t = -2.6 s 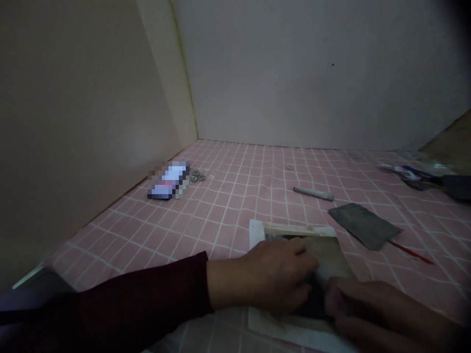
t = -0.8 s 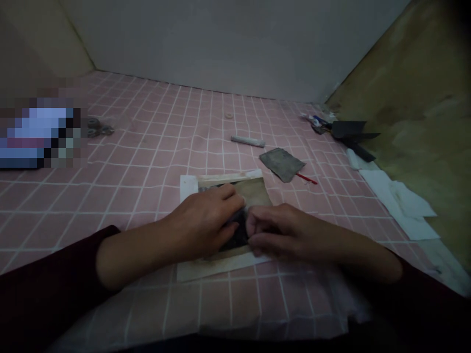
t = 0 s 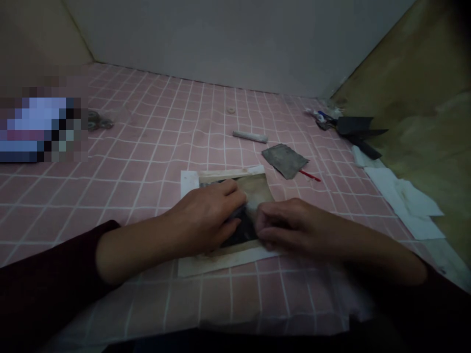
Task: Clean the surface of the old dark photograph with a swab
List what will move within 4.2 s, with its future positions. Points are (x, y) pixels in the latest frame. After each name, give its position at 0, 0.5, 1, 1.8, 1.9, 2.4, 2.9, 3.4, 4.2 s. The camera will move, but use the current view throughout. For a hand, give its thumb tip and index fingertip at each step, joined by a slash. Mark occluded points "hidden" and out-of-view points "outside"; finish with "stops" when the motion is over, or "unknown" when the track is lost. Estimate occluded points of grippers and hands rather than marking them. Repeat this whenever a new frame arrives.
right hand: (265, 234)/(273, 243) (271, 229)/(278, 239) (268, 230)/(274, 238) (268, 230)/(273, 236) (270, 228)/(275, 233) (268, 229)/(273, 233) (264, 232)/(268, 236) (266, 228)/(269, 231) (264, 227)/(266, 225)

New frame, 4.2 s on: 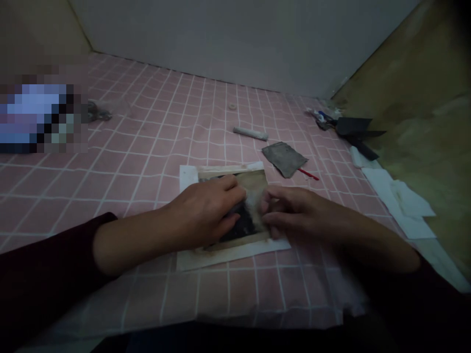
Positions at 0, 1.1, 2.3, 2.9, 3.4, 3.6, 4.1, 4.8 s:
small dark ring: hidden hidden (304, 211) (270, 200) (262, 205) (262, 205) (273, 201) (278, 218)
right hand: (262, 223)/(264, 220) (262, 223)/(265, 225) (298, 198)/(296, 200) (286, 200)/(272, 188) (269, 211)/(250, 194) (269, 208)/(250, 192) (282, 203)/(272, 198) (284, 216)/(277, 216)

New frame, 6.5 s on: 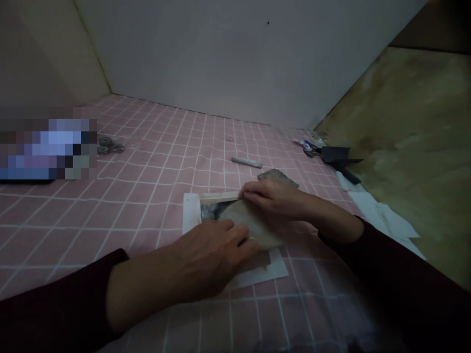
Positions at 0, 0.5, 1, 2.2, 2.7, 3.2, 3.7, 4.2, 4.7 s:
dark and beige photograph-like sheet: (234, 229) (229, 229) (226, 231) stops
left hand: (232, 252)/(239, 259) (226, 255)/(236, 262) (235, 262)/(231, 259) (226, 256)/(228, 242) (228, 255)/(229, 243) (228, 254)/(231, 242) (228, 254)/(230, 241) (228, 255)/(232, 241) (228, 254)/(234, 240)
right hand: (246, 195)/(243, 203) (247, 197)/(242, 203) (253, 198)/(242, 202) (260, 257)/(263, 265) (267, 258)/(270, 265) (266, 257)/(267, 265) (261, 257)/(267, 264) (268, 256)/(271, 263) (268, 255)/(266, 263)

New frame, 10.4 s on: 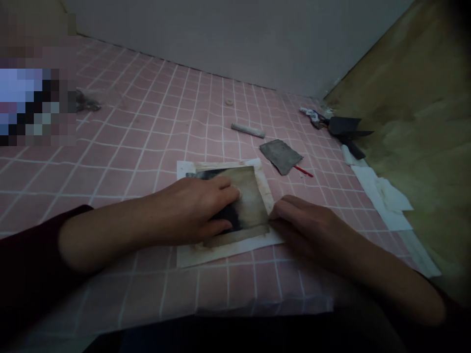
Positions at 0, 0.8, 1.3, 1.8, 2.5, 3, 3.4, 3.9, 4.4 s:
left hand: (225, 222)/(231, 207) (225, 223)/(230, 208) (225, 222)/(230, 207) (225, 223)/(230, 208) (225, 222)/(230, 208) (220, 220)/(229, 210) (220, 219)/(233, 207) (214, 217)/(227, 212) (216, 216)/(224, 213)
right hand: (271, 222)/(270, 230) (270, 222)/(269, 229) (259, 226)/(257, 233) (266, 226)/(256, 232) (262, 227)/(251, 234) (254, 226)/(251, 235) (252, 229)/(243, 237) (254, 228)/(250, 237) (248, 231)/(240, 241)

